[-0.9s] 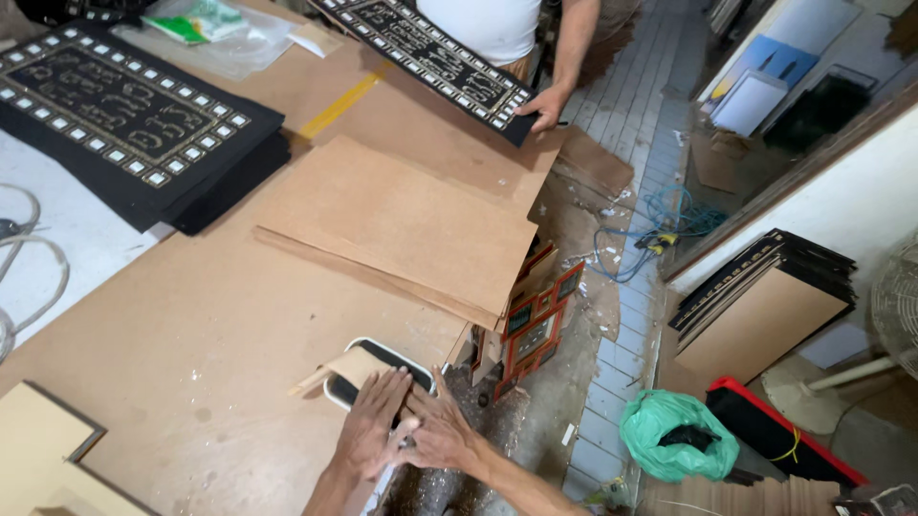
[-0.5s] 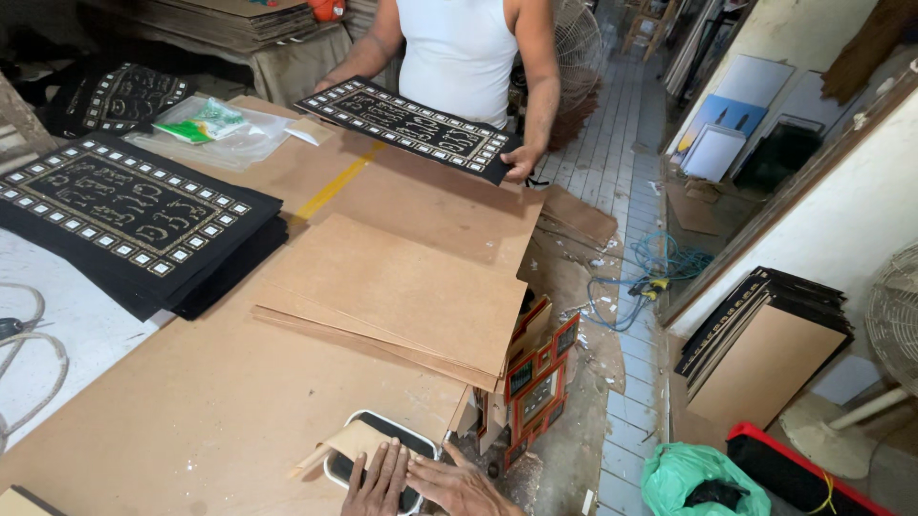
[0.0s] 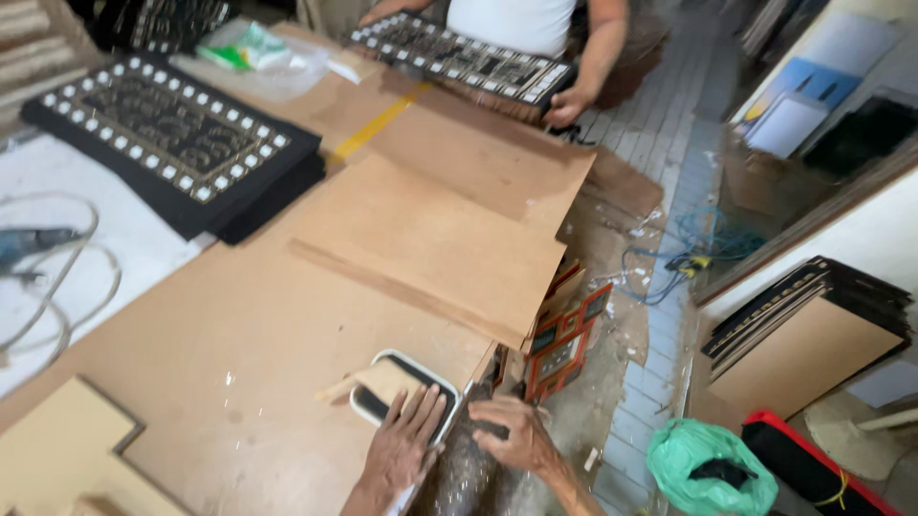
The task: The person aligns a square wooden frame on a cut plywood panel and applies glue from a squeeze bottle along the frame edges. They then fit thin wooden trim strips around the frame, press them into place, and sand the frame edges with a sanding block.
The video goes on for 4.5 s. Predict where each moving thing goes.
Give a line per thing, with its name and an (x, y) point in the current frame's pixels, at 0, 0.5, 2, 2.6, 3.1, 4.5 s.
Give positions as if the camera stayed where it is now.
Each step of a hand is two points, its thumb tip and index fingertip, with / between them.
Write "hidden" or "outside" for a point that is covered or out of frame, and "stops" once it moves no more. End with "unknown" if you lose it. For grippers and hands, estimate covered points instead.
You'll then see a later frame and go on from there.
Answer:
brown paper tape strip: (384, 381) (383, 383) (381, 382) (471, 441) (480, 440) (385, 394)
left hand: (450, 443)/(445, 389) (449, 459)/(420, 382) (458, 449)/(417, 376) (454, 457)/(422, 386) (450, 443)/(421, 381) (366, 359)/(354, 339)
right hand: (478, 436)/(475, 414) (458, 424)/(454, 406) (428, 419)/(441, 419) (525, 482)/(531, 488) (536, 473)/(539, 477) (414, 448)/(430, 392)

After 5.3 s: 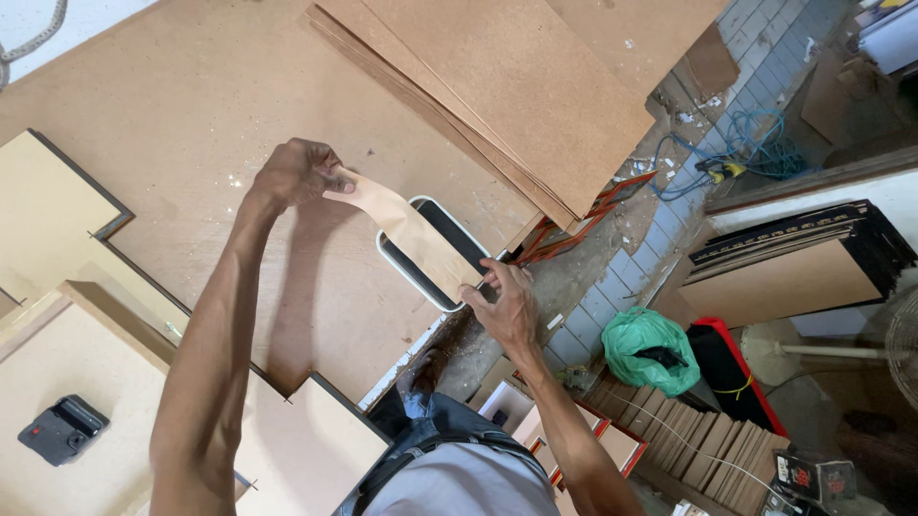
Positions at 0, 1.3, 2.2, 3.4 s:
brown paper tape strip: (409, 229) (284, 455) (192, 442) (183, 453)
left hand: (361, 190)/(351, 176) outside (103, 505)/outside outside
right hand: (467, 293)/(485, 265) (360, 374)/(347, 363) (250, 378)/(247, 364) (231, 380)/(230, 369)

